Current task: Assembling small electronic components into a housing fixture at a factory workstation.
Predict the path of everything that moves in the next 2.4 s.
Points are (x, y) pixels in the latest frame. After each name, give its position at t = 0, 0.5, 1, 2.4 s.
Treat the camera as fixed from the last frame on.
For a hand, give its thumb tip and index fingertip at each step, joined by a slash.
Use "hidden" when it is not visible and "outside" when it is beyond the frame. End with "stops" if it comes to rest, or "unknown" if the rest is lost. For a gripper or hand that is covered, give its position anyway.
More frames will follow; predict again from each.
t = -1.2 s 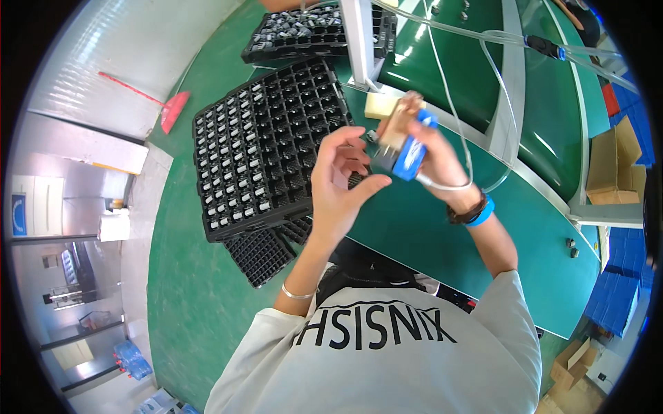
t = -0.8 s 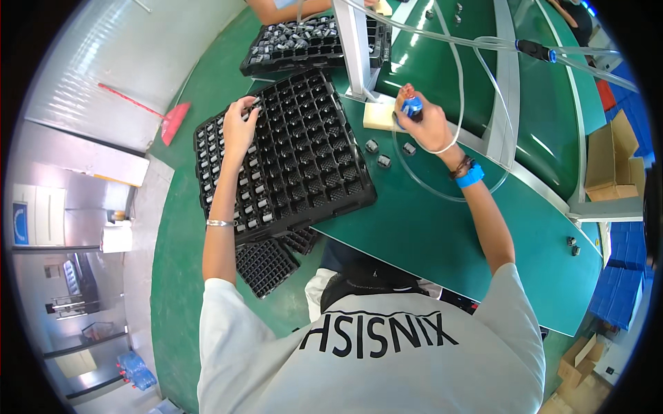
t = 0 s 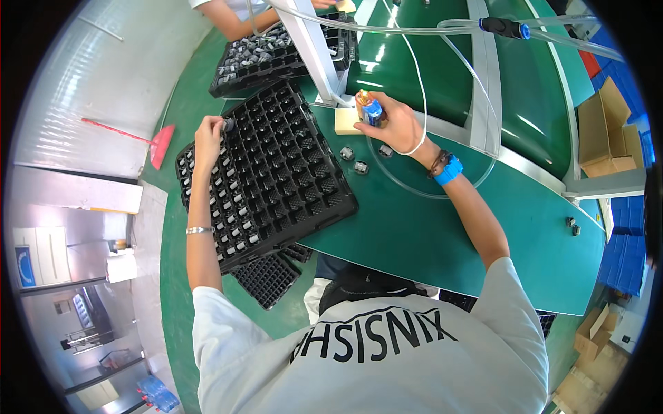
blue and copper handheld fixture with air hose: (371, 109) (389, 80) (422, 52) (381, 105)
small gray metal component: (227, 125) (270, 186) (298, 191) hidden
left hand: (221, 123)/(220, 123) (262, 184)/(270, 167) (289, 199)/(292, 175) (229, 129)/(223, 121)
right hand: (360, 127)/(369, 96) (376, 85)/(381, 73) (410, 52)/(420, 42) (374, 111)/(374, 93)

